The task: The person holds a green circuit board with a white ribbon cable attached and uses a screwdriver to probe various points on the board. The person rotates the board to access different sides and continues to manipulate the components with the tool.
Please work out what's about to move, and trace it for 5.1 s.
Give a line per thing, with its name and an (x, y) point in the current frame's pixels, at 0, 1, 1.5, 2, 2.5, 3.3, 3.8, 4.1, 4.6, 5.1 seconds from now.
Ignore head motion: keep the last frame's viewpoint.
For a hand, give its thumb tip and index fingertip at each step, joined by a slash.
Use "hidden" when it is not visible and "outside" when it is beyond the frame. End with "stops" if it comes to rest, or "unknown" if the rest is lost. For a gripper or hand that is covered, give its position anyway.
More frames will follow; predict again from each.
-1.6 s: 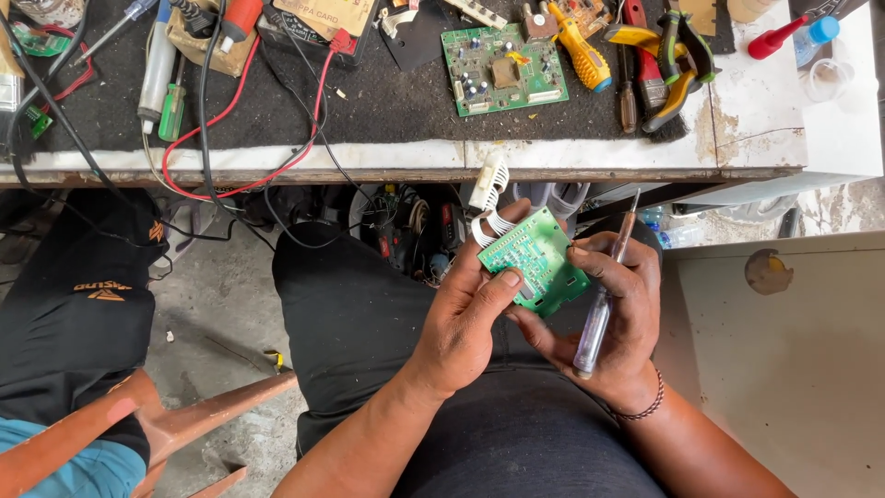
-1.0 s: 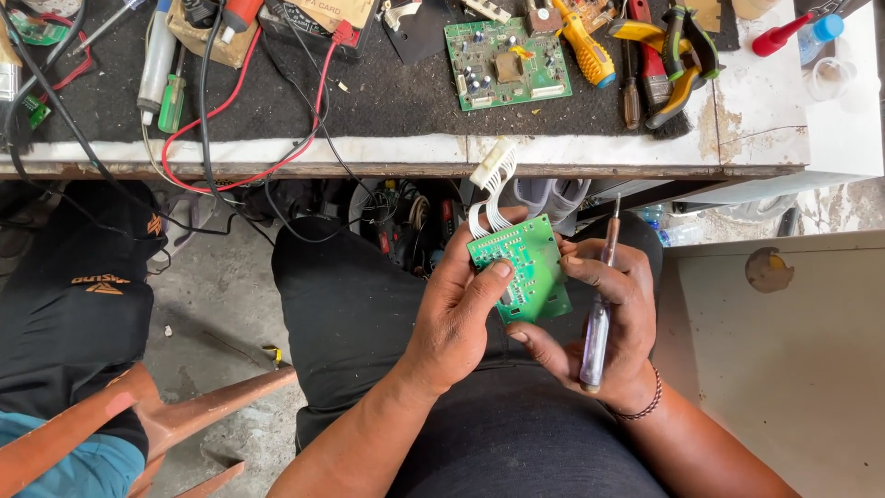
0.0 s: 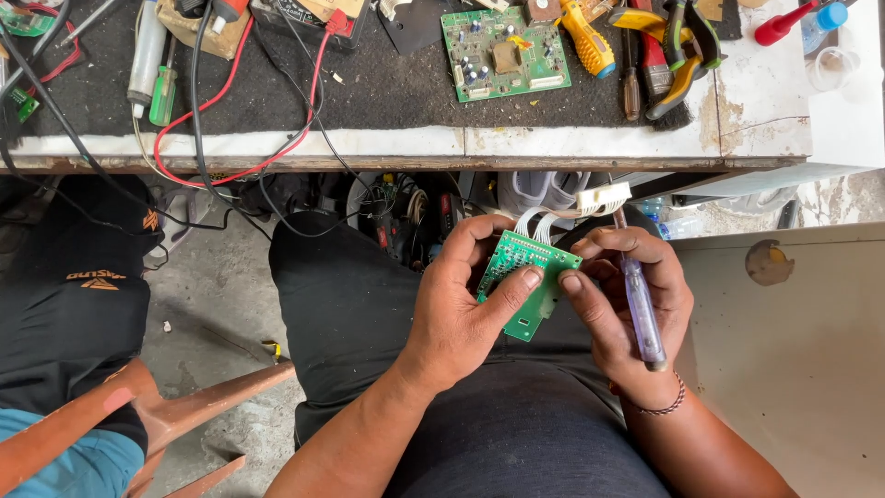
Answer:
screwdriver with translucent purple handle: (633, 282) (658, 277) (634, 263) (641, 268) (636, 266) (634, 264) (626, 258) stops
left hand: (533, 272)/(513, 228) (539, 282)/(539, 244) (541, 284)/(541, 247) (535, 276)/(533, 238) stops
right hand: (572, 279)/(601, 247) (589, 257)/(607, 250) (577, 269)/(589, 245) (577, 264)/(597, 250) (574, 266)/(597, 251) (572, 266)/(596, 240) (565, 268)/(586, 238) (563, 267)/(584, 238) (569, 270)/(595, 244) (568, 265)/(593, 238)

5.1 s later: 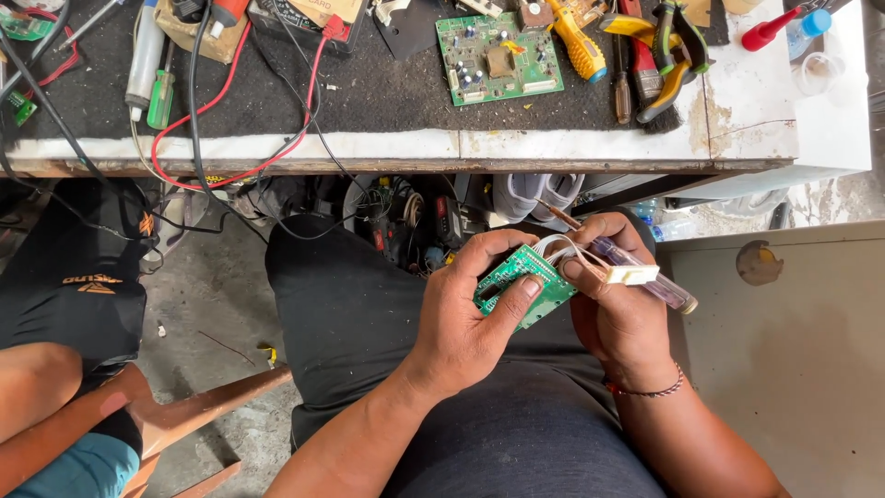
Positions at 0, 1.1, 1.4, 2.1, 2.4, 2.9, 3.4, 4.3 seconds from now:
green circuit board with white ribbon cable: (526, 286) (528, 288) (523, 288) (527, 301) (530, 303) (541, 311) (534, 302) (535, 303)
left hand: (531, 277)/(528, 237) (534, 280)/(532, 241) (529, 280)/(528, 240) (532, 286)/(525, 256) (533, 276)/(534, 249) (542, 288)/(540, 261) (534, 283)/(529, 255) (540, 287)/(528, 262)
right hand: (563, 265)/(587, 238) (555, 267)/(581, 238) (554, 264)/(580, 242) (560, 261)/(584, 240) (566, 251)/(588, 237) (580, 243)/(591, 233) (550, 266)/(564, 234) (547, 272)/(567, 233)

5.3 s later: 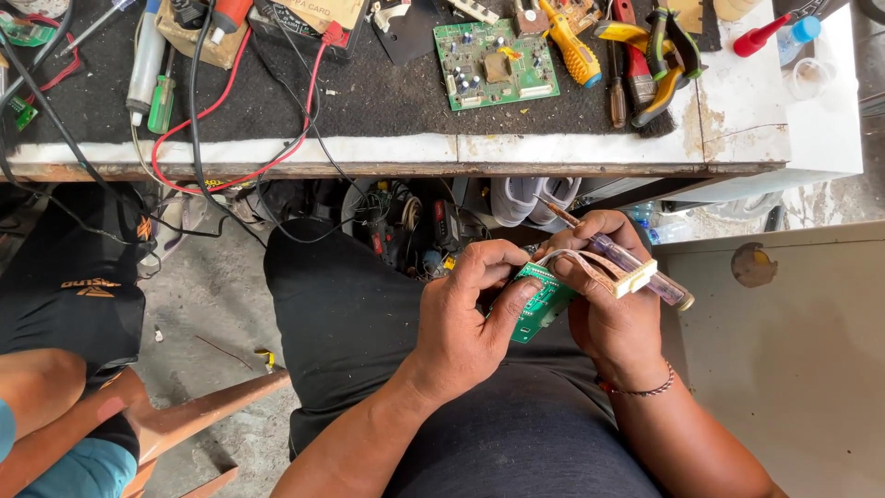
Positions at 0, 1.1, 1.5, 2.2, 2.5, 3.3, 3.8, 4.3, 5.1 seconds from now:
green circuit board with white ribbon cable: (532, 300) (534, 304) (524, 279) (513, 260) (511, 259) (506, 258) (510, 260) stops
screwdriver with translucent purple handle: (617, 256) (616, 255) (640, 252) (590, 286) (580, 287) (570, 296) stops
left hand: (532, 279)/(525, 256) (534, 282)/(530, 251) (509, 269)/(504, 225) (492, 259)/(492, 219) stops
right hand: (554, 264)/(582, 232) (552, 263)/(574, 229) (610, 243)/(599, 207) (552, 280)/(558, 257) (540, 279)/(547, 257) (532, 282)/(532, 265) stops

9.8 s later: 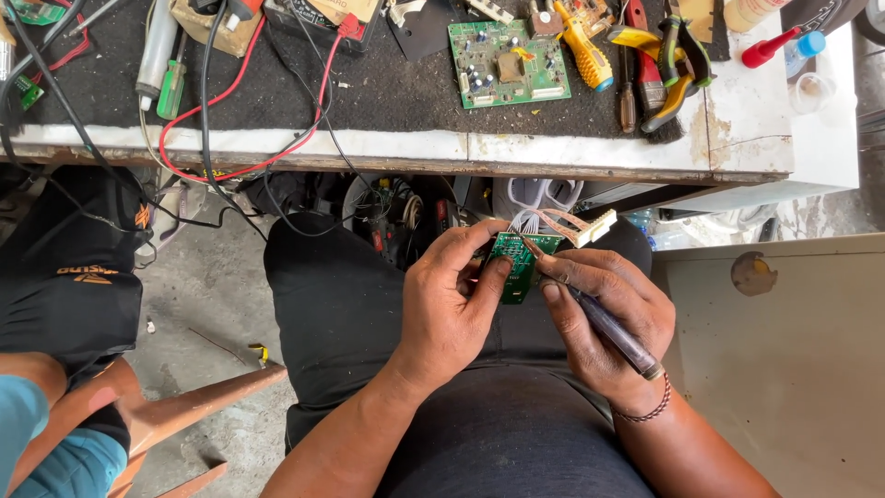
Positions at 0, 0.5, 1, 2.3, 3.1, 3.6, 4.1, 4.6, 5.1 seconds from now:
green circuit board with white ribbon cable: (519, 267) (513, 267) (518, 269) (546, 320) (539, 287) (530, 270) (528, 264) stops
screwdriver with translucent purple handle: (586, 303) (589, 305) (591, 301) (641, 289) (623, 275) (611, 273) (612, 277) stops
left hand: (503, 258)/(506, 223) (503, 255)/(506, 221) (502, 260)/(507, 226) (537, 315)/(554, 280) (523, 284)/(523, 250) (518, 280)/(527, 254) (516, 278)/(531, 260) (514, 274)/(532, 266) (531, 290)/(531, 269)
right hand: (550, 276)/(547, 270) (548, 273)/(546, 273) (555, 273)/(557, 279) (564, 264)/(580, 250) (559, 272)/(582, 241) (557, 277)/(574, 245) (546, 280)/(574, 247) (549, 286)/(580, 252) (544, 289)/(576, 255)

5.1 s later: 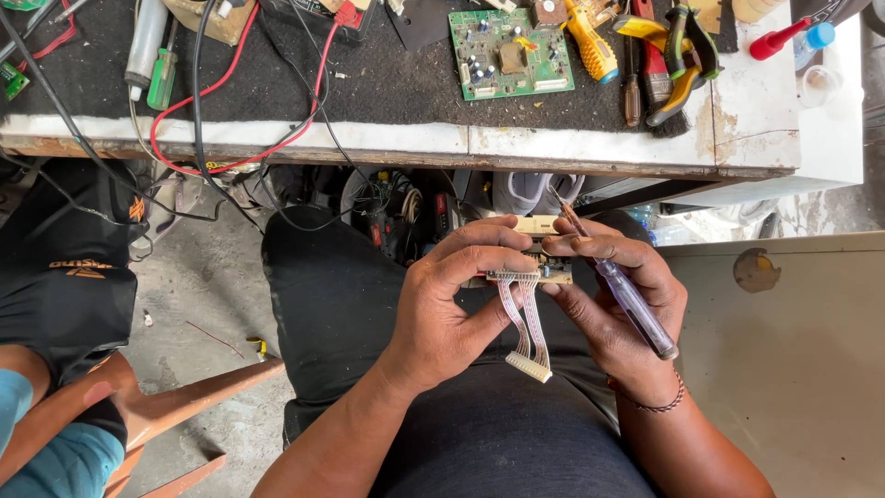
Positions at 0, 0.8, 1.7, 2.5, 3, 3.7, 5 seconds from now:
green circuit board with white ribbon cable: (526, 259) (519, 246) (488, 221) (485, 203) (465, 194) (462, 196) (545, 247)
screwdriver with translucent purple handle: (617, 281) (625, 265) (592, 309) (609, 287) (584, 278) (590, 277) (641, 264)
left hand: (533, 289)/(533, 268) (523, 280)/(511, 279) (479, 259)/(493, 273) (506, 248)/(520, 221) (517, 249)/(512, 219) (505, 248)/(503, 226) (534, 299)/(557, 282)
right hand: (547, 288)/(580, 254) (561, 290)/(597, 231) (525, 308)/(563, 293) (545, 277)/(589, 262) (521, 276)/(560, 258) (538, 272)/(565, 252) (584, 252)/(623, 238)

